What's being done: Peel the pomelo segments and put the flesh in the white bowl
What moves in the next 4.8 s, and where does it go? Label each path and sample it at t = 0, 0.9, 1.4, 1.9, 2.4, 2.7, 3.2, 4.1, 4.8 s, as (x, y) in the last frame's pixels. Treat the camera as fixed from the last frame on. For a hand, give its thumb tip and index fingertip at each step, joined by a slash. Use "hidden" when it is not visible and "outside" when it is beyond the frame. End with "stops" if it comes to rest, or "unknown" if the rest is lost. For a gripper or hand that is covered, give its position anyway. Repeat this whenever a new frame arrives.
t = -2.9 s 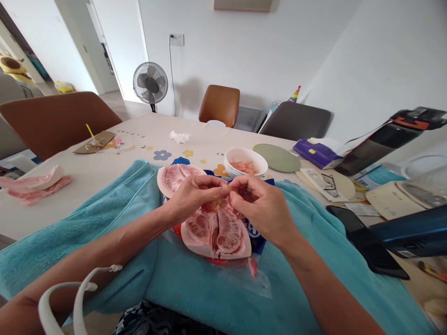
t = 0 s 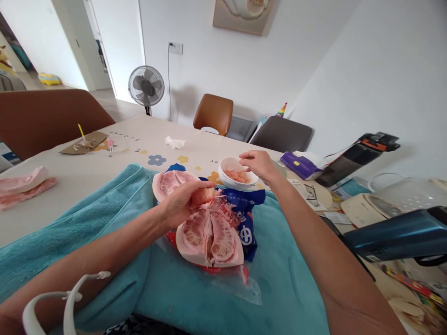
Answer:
pink pomelo segment: (203, 195) (203, 196) (210, 198) (207, 198) (211, 200) (208, 197) (200, 192) (206, 205) (206, 205)
left hand: (214, 184)/(217, 184) (210, 181)/(217, 182) (215, 193)/(221, 181) (221, 202)/(222, 182) (212, 198)/(221, 180) (203, 193)/(217, 177) (204, 182)/(215, 179) (219, 191)/(212, 197) (223, 195)/(218, 197)
right hand: (241, 162)/(239, 160) (219, 200)/(214, 193) (232, 188)/(228, 189) (216, 197)/(217, 199) (221, 199)/(223, 197) (226, 197)/(224, 193) (232, 193)/(225, 188) (219, 192)/(217, 191) (220, 189)/(218, 189)

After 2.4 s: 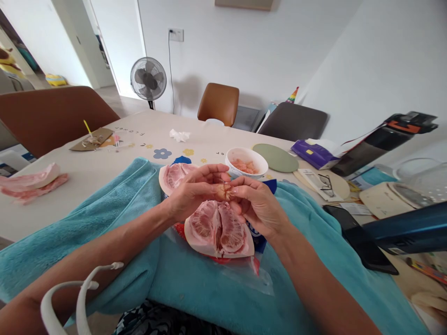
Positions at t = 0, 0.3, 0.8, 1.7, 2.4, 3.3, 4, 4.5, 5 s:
pink pomelo segment: (219, 191) (216, 188) (208, 183) (214, 197) (214, 196) (209, 197) (207, 188) stops
left hand: (221, 189)/(229, 170) (210, 184)/(225, 167) (212, 173)/(223, 169) (228, 181)/(220, 188) (232, 186)/(227, 188) (222, 187)/(217, 186) (218, 177)/(213, 179) (207, 180)/(219, 171) (207, 181)/(223, 169)
right hand: (230, 190)/(232, 188) (235, 188)/(233, 184) (242, 183)/(234, 179) (227, 182)/(226, 182) (229, 179)/(227, 179) (234, 182)/(229, 181) (257, 143)/(257, 141) (239, 160)/(234, 158) (220, 178)/(229, 179)

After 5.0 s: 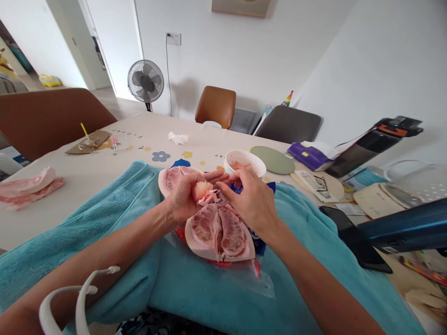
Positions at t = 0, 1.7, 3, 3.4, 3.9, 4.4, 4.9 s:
pink pomelo segment: (204, 192) (205, 184) (218, 177) (217, 184) (216, 180) (213, 180) (201, 177)
left hand: (208, 185)/(223, 172) (208, 171)/(212, 171) (225, 175)/(225, 171) (220, 171)/(223, 185) (217, 171)/(219, 174) (218, 174)/(219, 174) (204, 162)/(205, 173)
right hand: (221, 181)/(229, 182) (240, 261)/(223, 238) (224, 178)/(225, 181) (222, 179)/(221, 183) (215, 182)/(223, 185) (219, 181)/(217, 191) (217, 186)/(217, 193)

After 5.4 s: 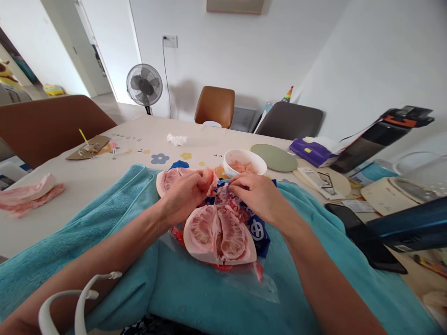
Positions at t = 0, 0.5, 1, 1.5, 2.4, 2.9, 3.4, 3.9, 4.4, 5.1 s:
pink pomelo segment: (209, 181) (212, 183) (213, 182) (226, 175) (271, 134) (269, 137) (274, 137) (278, 138) (291, 132) (303, 141)
left hand: (212, 183)/(207, 188) (217, 187)/(220, 171) (218, 190)/(215, 168) (216, 176)/(219, 165) (245, 122)/(261, 139) (247, 123)/(263, 140) (247, 118)/(265, 136) (256, 138)/(262, 139) (259, 153)/(258, 148) (231, 219)/(245, 179)
right hand: (233, 187)/(228, 195) (231, 187)/(229, 196) (237, 172)/(231, 179) (232, 168)/(231, 170) (280, 126)/(272, 133) (282, 129)/(271, 136) (285, 129)/(274, 136) (287, 132)/(280, 136) (302, 122)/(293, 132) (320, 123)/(310, 140)

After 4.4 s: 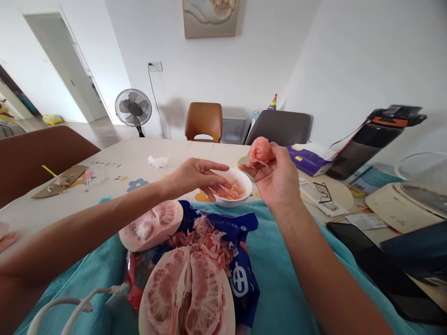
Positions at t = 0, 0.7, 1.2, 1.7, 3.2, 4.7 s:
pink pomelo segment: (261, 152) (259, 175) outside (215, 246) (191, 250) (188, 244)
left hand: (227, 179)/(230, 171) (188, 280)/(208, 218) outside/(186, 258) (199, 281)/(205, 222) (189, 252)/(198, 244) (187, 245)/(198, 239)
right hand: (270, 140)/(263, 152) (276, 151)/(266, 175) (297, 304)/outside (224, 235)/(221, 235) (230, 245)/(227, 235) (195, 235)/(191, 240)

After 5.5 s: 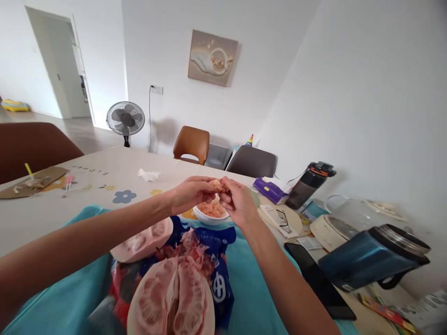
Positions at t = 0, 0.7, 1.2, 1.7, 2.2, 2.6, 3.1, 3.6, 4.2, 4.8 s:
pink pomelo segment: (217, 186) (214, 189) (199, 184) (204, 187) (209, 189) (214, 192) (209, 191) (205, 192) (204, 193) (199, 192)
left hand: (222, 187)/(229, 188) (213, 190)/(219, 190) (210, 177)/(207, 182) (223, 188)/(221, 192) (222, 190)/(222, 192) (221, 186)/(218, 188) (218, 187)/(215, 188) (216, 188)/(213, 189) (213, 190)/(213, 191) (211, 187)/(207, 188)
right hand: (222, 175)/(225, 185) (220, 182)/(221, 188) (224, 180)/(223, 186) (222, 181)/(220, 187) (224, 182)/(223, 188) (224, 179)/(225, 188) (223, 178)/(226, 187) (217, 191)/(218, 193) (216, 189)/(212, 188) (220, 184)/(216, 184)

